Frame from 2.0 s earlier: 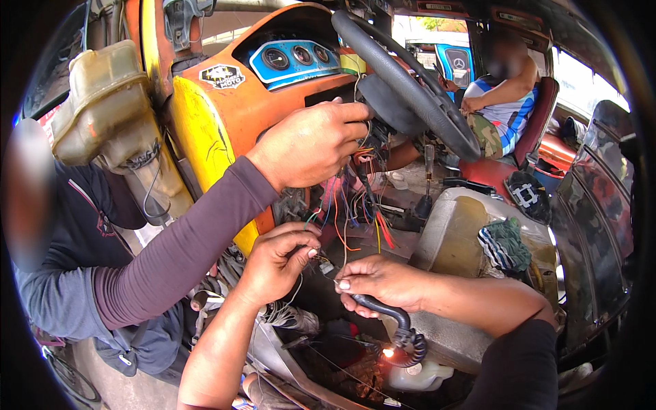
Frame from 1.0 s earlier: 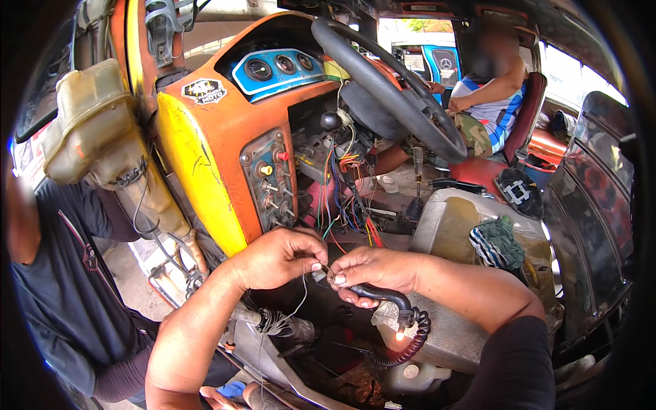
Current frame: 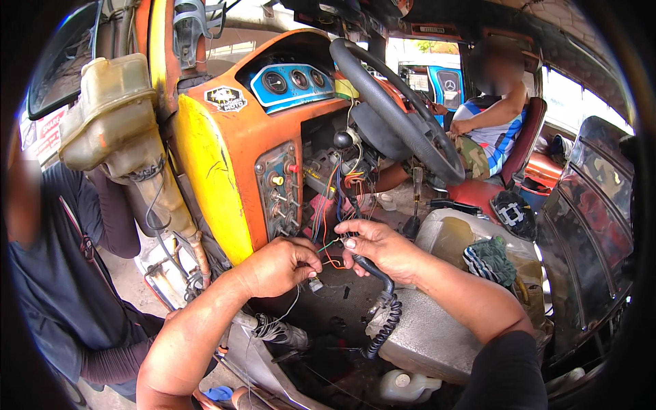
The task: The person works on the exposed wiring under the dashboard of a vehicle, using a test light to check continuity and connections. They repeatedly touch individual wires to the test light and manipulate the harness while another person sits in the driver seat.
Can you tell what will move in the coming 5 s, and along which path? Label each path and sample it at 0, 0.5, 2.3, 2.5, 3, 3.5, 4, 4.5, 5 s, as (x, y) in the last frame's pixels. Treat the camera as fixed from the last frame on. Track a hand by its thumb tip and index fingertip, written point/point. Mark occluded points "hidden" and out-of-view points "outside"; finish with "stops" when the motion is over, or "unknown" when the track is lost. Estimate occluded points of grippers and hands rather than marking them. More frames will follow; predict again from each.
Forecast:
black test light with coiled cord: (388, 290) (400, 273) (394, 289) (394, 285) (393, 285) (398, 280) (399, 286) (401, 287) (404, 293)
right hand: (346, 240)/(335, 235) (363, 208)/(363, 168) (341, 245)/(335, 248) (341, 241)/(336, 245) (341, 241)/(336, 244) (348, 235)/(344, 237) (348, 251)/(345, 253) (350, 256)/(348, 256) (350, 271)/(346, 263)

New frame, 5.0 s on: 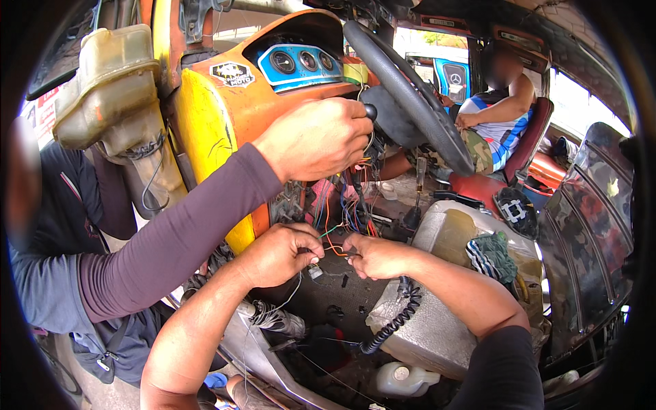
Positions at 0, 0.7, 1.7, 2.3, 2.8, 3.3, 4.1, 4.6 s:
black test light with coiled cord: (406, 284) (405, 284) (395, 271) (416, 289) (414, 290) stops
right hand: (351, 259)/(348, 250) (350, 257)/(347, 247) (345, 229)/(341, 229) (351, 249)/(350, 232) (350, 249)/(348, 234) (350, 245)/(348, 228) (345, 244)/(346, 233) (346, 244)/(344, 233)

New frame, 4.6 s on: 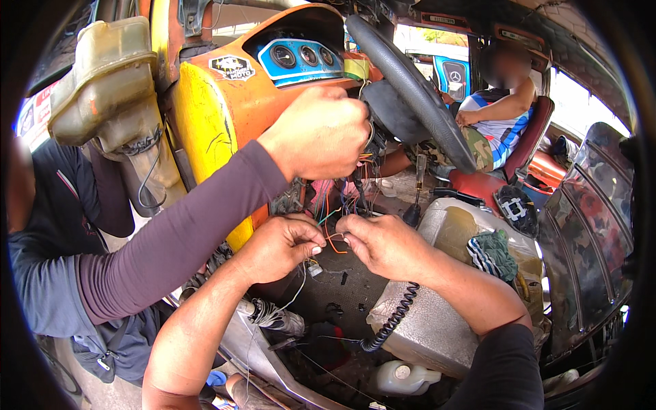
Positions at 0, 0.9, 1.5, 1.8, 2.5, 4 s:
black test light with coiled cord: (412, 287) (408, 286) (407, 287) (413, 287) (388, 290) (385, 279)
thin gray wire with small connector: (305, 272) (306, 272) (306, 272) (310, 273) (319, 273) (310, 270)
orange wire: (331, 244) (332, 245) (329, 244) (327, 243) (332, 228) (326, 197)
right hand: (347, 241)/(346, 230) (351, 258)/(347, 241) (347, 255)/(349, 250) (344, 261)/(343, 258) (343, 243)/(340, 234) (347, 227)/(343, 222)

